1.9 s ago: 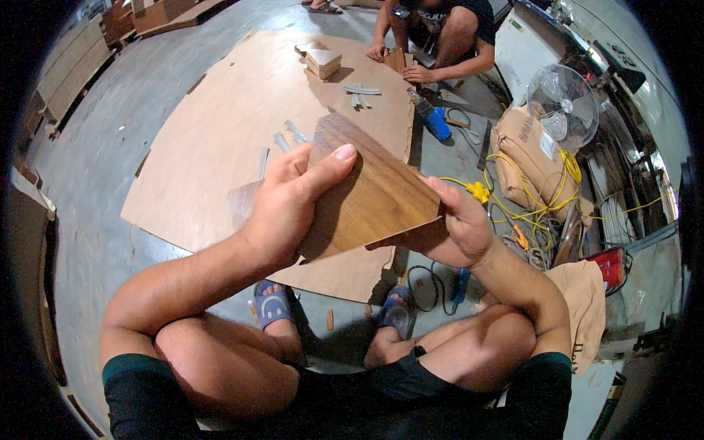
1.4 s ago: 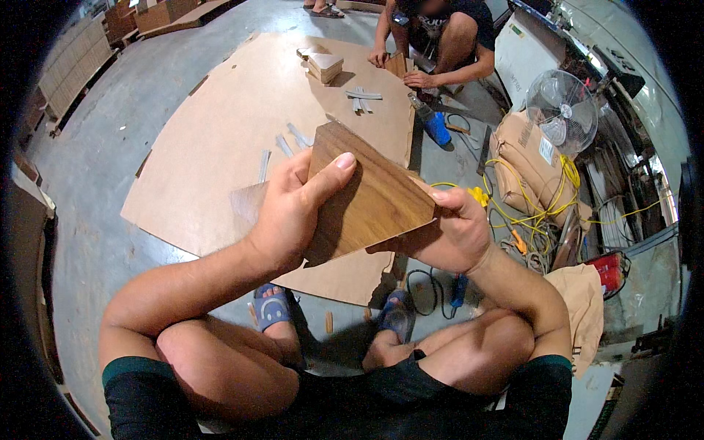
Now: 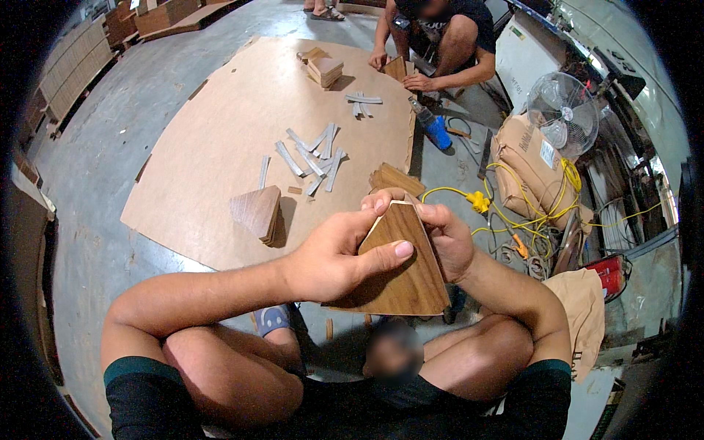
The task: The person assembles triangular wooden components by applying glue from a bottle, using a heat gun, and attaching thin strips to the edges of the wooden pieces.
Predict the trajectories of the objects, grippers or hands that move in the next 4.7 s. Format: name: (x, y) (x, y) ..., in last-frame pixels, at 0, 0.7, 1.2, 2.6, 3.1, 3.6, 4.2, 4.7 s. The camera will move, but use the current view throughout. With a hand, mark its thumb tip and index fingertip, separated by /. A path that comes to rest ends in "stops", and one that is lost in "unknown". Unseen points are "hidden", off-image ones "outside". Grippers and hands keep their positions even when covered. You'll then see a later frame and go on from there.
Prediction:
triangular wood-grain panel: (401, 269) (400, 270) (378, 223) (398, 271) (362, 184) (393, 185) (358, 265) (356, 277)
left hand: (412, 251)/(420, 224) (404, 258)/(404, 221) (367, 189)/(382, 185) (411, 251)/(413, 236) (342, 156)/(353, 166) (332, 166)/(362, 183) (359, 236)/(358, 248) (351, 241)/(354, 255)
right hand: (420, 207)/(374, 197) (418, 181)/(379, 213) (426, 193)/(376, 201) (421, 196)/(378, 203) (439, 170)/(382, 182) (422, 183)/(405, 171) (377, 252)/(363, 252) (361, 272)/(350, 256)

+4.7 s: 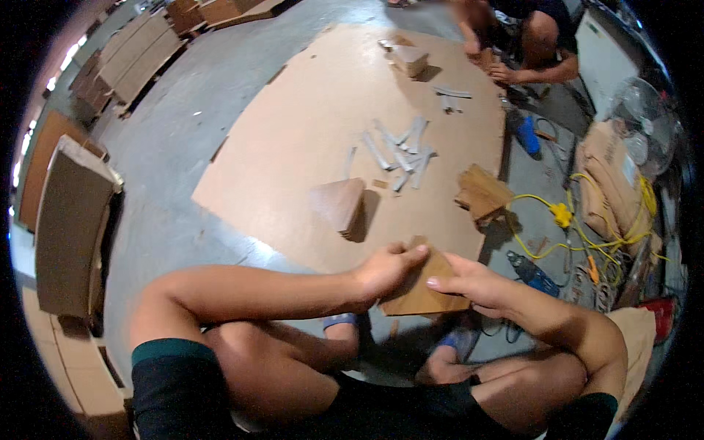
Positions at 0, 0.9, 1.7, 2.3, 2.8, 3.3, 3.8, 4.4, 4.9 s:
triangular wood-grain panel: (422, 284) (394, 249) (395, 280) (400, 280) (403, 279) (400, 323) (409, 320) stops
thin grey edge-banding strip: (421, 168) (421, 168) (421, 168) (421, 168) (414, 170) (418, 255) (417, 255) (408, 261) (407, 260)
left hand: (421, 247)/(422, 260) (390, 244)/(378, 242) (392, 281)/(382, 276) (397, 279)/(388, 278) (400, 277)/(392, 278) (398, 322)/(391, 312) (406, 316)/(394, 310) (406, 317)/(395, 311) (408, 315)/(400, 312)
right hand: (428, 280)/(418, 262) (415, 246)/(408, 246) (442, 186)/(434, 181) (415, 158)/(409, 155) (433, 157)/(430, 154) (437, 257)/(439, 245) (437, 264)/(432, 248) (426, 263)/(423, 251) (418, 261)/(422, 247)

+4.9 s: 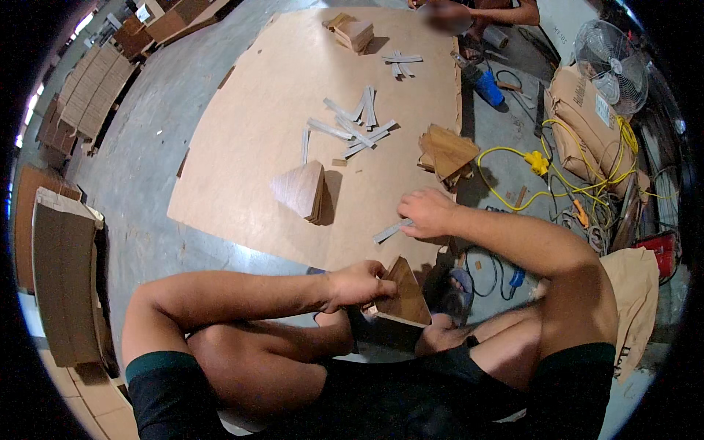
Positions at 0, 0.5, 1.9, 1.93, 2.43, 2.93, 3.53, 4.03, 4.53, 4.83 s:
triangular wood-grain panel: (403, 296) (396, 294) (396, 278) (395, 276) (373, 189) (367, 186) (347, 183) (350, 191) (342, 181) (330, 185)
blue heat gun with black cord: (516, 275) (516, 275) (516, 275) (516, 275) (516, 275) (516, 275) (523, 236) (538, 228) (528, 179) (446, 197)
left hand: (398, 290)/(392, 286) (392, 287)/(385, 285) (387, 268)/(381, 263) (383, 266)/(379, 262) (356, 196)/(356, 200) (355, 192)/(354, 197) (350, 196)/(342, 199) (353, 203)/(346, 203) (346, 192)/(333, 191) (335, 195)/(324, 195)
right hand: (405, 230)/(408, 215) (391, 208)/(394, 203) (450, 80)/(444, 67) (451, 84)/(445, 71) (478, 267)/(476, 259) (470, 275)/(473, 262) (515, 255)/(521, 259) (534, 250)/(536, 252) (536, 216)/(542, 208) (475, 218)/(479, 197)

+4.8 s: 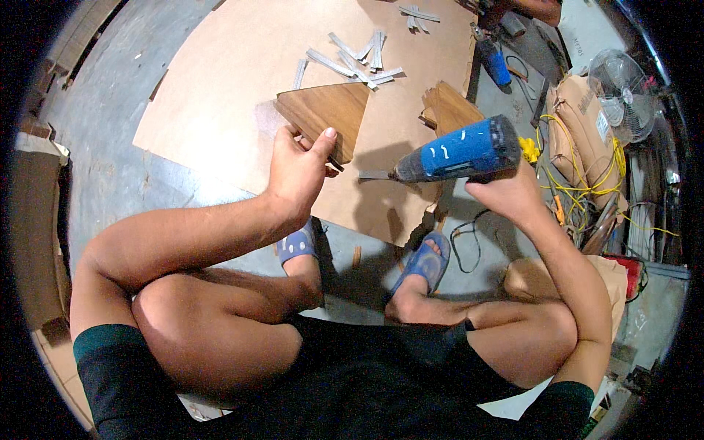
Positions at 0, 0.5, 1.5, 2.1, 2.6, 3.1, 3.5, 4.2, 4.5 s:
blue heat gun with black cord: (462, 153) (424, 144) (434, 144) (456, 142) (473, 143) (470, 143) (448, 143) (448, 144) (467, 142)
right hand: (473, 183)/(479, 163) (437, 176)/(453, 164) (444, 176)/(460, 163) (467, 175)/(476, 160) (480, 175)/(493, 162) (478, 176)/(491, 164) (462, 175)/(472, 160) (458, 176)/(472, 163) (477, 172)/(488, 162)

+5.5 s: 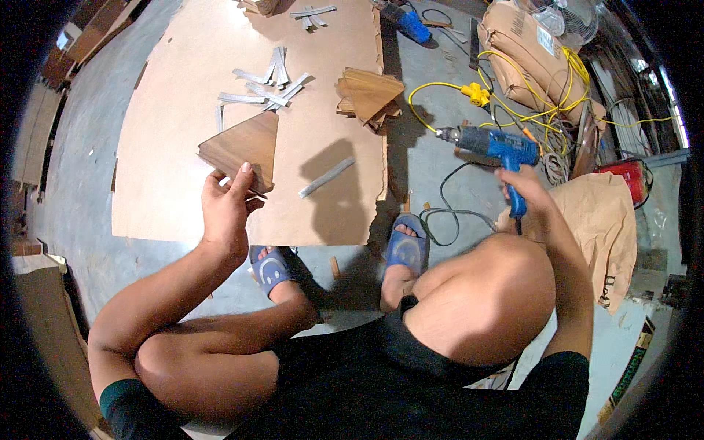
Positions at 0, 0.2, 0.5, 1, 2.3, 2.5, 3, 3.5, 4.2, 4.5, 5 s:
triangular wood-grain panel: (244, 148) (256, 142) (290, 141) (318, 159) (325, 160) (326, 159) (324, 162) (323, 163) (325, 170) (331, 168) (343, 143)
blue heat gun with black cord: (497, 146) (491, 168) (478, 174) (473, 170) stops
left hand: (250, 160)/(243, 164) (262, 160)/(250, 159) (283, 165)/(266, 149) (304, 178)/(292, 162) (314, 177)/(302, 165) (315, 178)/(303, 165) (314, 182)/(303, 167) (311, 185)/(303, 170) (309, 189)/(307, 173) (313, 191)/(308, 173) (334, 167)/(320, 145)
right hand: (498, 172)/(502, 177) (486, 186)/(488, 194) (469, 197)/(477, 200) (359, 153)/(347, 133) (365, 154)/(344, 142) (366, 155)/(344, 143) (357, 154)/(342, 146) (351, 156)/(341, 147) (358, 158)/(350, 150) (361, 159)/(351, 151) (370, 147)/(357, 123)

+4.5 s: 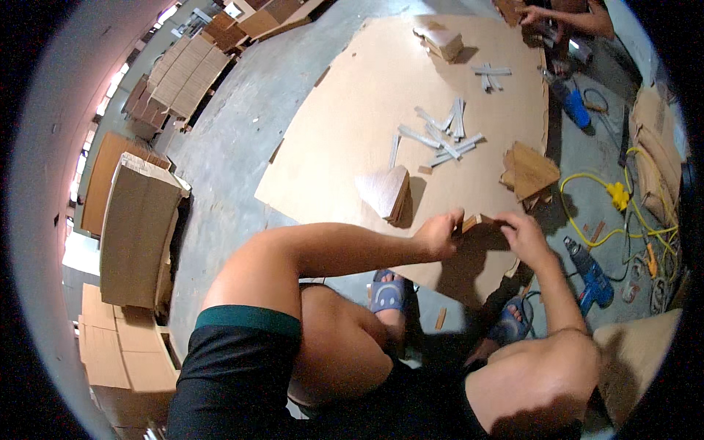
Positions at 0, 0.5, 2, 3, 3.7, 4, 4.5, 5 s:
triangular wood-grain panel: (477, 229) (497, 212) (522, 195) (466, 126) (464, 134) (481, 144) (501, 166) (512, 174)
left hand: (455, 243)/(457, 225) (483, 230)/(477, 206) (506, 181)/(500, 170) (429, 114)/(428, 108) (429, 115)/(432, 113) (448, 125)/(443, 122) (477, 145)/(468, 138) (490, 155)/(480, 148)
right hand: (505, 230)/(499, 219) (517, 223)/(514, 197) (608, 103)/(575, 67) (529, 143)/(483, 139) (527, 166)/(494, 138) (534, 157)/(504, 136) (551, 133)/(513, 120) (566, 123)/(518, 102)

